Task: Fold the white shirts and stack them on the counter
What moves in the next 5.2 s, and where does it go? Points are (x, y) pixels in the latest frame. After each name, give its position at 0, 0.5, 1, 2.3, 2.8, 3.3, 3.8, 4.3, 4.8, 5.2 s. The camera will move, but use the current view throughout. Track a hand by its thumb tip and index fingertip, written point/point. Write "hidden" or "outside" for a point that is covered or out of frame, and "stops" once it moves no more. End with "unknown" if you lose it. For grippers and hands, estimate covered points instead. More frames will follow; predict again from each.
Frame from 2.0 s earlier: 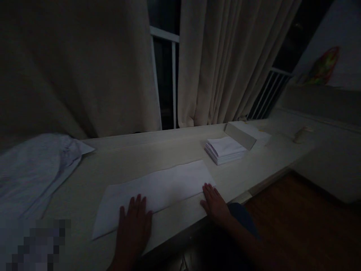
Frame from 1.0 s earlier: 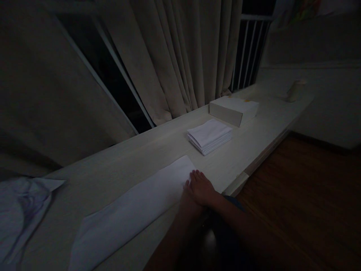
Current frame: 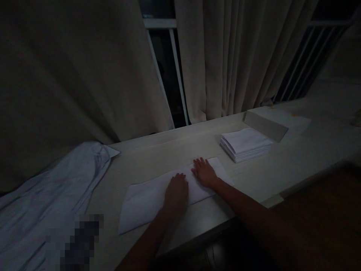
folded white shirt: (174, 190) (174, 190) (178, 189) hidden (178, 198) (180, 198) (180, 198) (178, 200) stops
left hand: (188, 185)/(187, 178) (150, 192)/(150, 182) (142, 217)/(142, 199) unknown
right hand: (193, 170)/(194, 161) (194, 175)/(193, 166) (220, 191)/(216, 178) unknown

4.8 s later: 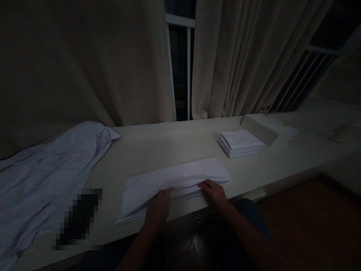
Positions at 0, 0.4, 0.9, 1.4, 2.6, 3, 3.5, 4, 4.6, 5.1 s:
left hand: (165, 201)/(172, 190) (170, 202)/(172, 195) (165, 199)/(165, 199) (163, 202)/(165, 197) (171, 210)/(170, 203) (171, 204)/(171, 202) (172, 203)/(173, 200) (170, 201)/(172, 199) (169, 210)/(173, 209) (173, 205)/(175, 196)
right hand: (204, 190)/(199, 186) (203, 193)/(199, 189) (204, 191)/(202, 191) (206, 190)/(202, 187) (206, 193)/(202, 188) (198, 195)/(195, 193) (191, 196)/(186, 190) (187, 198)/(182, 194) (185, 205)/(183, 203) (184, 214)/(181, 204)

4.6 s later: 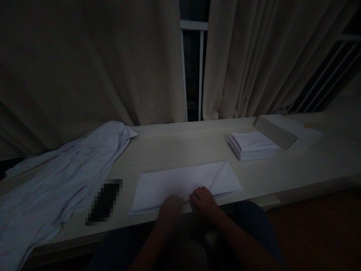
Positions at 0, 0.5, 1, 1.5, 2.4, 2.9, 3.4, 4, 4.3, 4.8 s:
left hand: (178, 205)/(182, 205) (181, 200)/(183, 193) (189, 197)/(184, 181) (190, 186)/(186, 176) (164, 187)/(155, 176) (165, 188)/(155, 175) (166, 188)/(155, 175) (147, 194)/(138, 189) (132, 202)/(112, 200) (177, 191)/(172, 182)
right hand: (193, 202)/(191, 200) (192, 210)/(189, 201) (192, 203)/(191, 195) (189, 182)/(190, 171) (179, 181)/(182, 170) (177, 173)/(188, 163) (222, 169)/(232, 163) stops

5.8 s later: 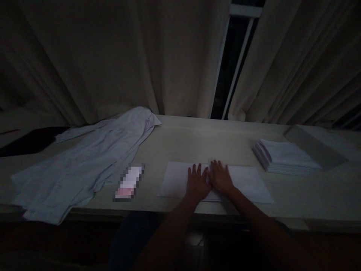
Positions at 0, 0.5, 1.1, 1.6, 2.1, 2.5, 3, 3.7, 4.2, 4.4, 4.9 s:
folded white shirt: (212, 181) (212, 181) (212, 181) (211, 182) (214, 183) (217, 180) (220, 176) (201, 184) stops
left hand: (213, 181)/(208, 167) (216, 181)/(208, 167) (190, 175)/(180, 163) (217, 195)/(219, 181) (221, 197)/(221, 179) (231, 192)/(223, 174) (221, 171)/(218, 163) (182, 161)/(192, 167) (186, 175)/(187, 171) (187, 174)/(188, 170) unknown
right hand: (209, 172)/(212, 163) (239, 175)/(245, 168) (246, 174)/(254, 168) (252, 175)/(262, 177) (262, 175)/(262, 173) (257, 150)/(256, 147) (255, 148)/(253, 144) (183, 175)/(189, 170) (237, 189)/(236, 178) (230, 197)/(231, 180) (237, 199)/(231, 186)

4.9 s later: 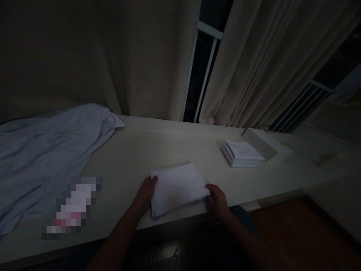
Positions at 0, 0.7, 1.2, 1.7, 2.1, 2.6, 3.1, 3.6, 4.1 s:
right hand: (211, 197)/(204, 186) (200, 186)/(198, 174) (186, 190)/(188, 176) (189, 161)/(190, 165) (189, 157)/(192, 165) (188, 164)/(190, 159) (182, 179)/(186, 165) (183, 178)/(186, 165) (181, 188)/(182, 173)

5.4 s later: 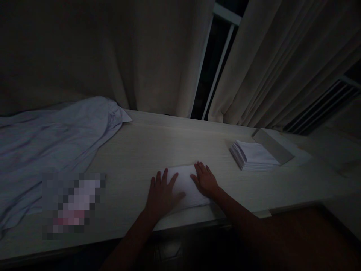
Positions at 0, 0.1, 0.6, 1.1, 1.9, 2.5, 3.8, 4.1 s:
left hand: (183, 192)/(177, 173) (183, 192)/(177, 172) (176, 195)/(167, 175) (173, 197)/(166, 178) (170, 209)/(164, 185) (171, 207)/(164, 184) (200, 209)/(205, 194) (200, 210)/(205, 194)
right hand: (192, 175)/(195, 164) (192, 175)/(195, 164) (192, 174)/(195, 163) (159, 180)/(159, 172) (167, 197)/(162, 186) (182, 215)/(180, 200) (201, 189)/(204, 176) (195, 170)/(199, 163)

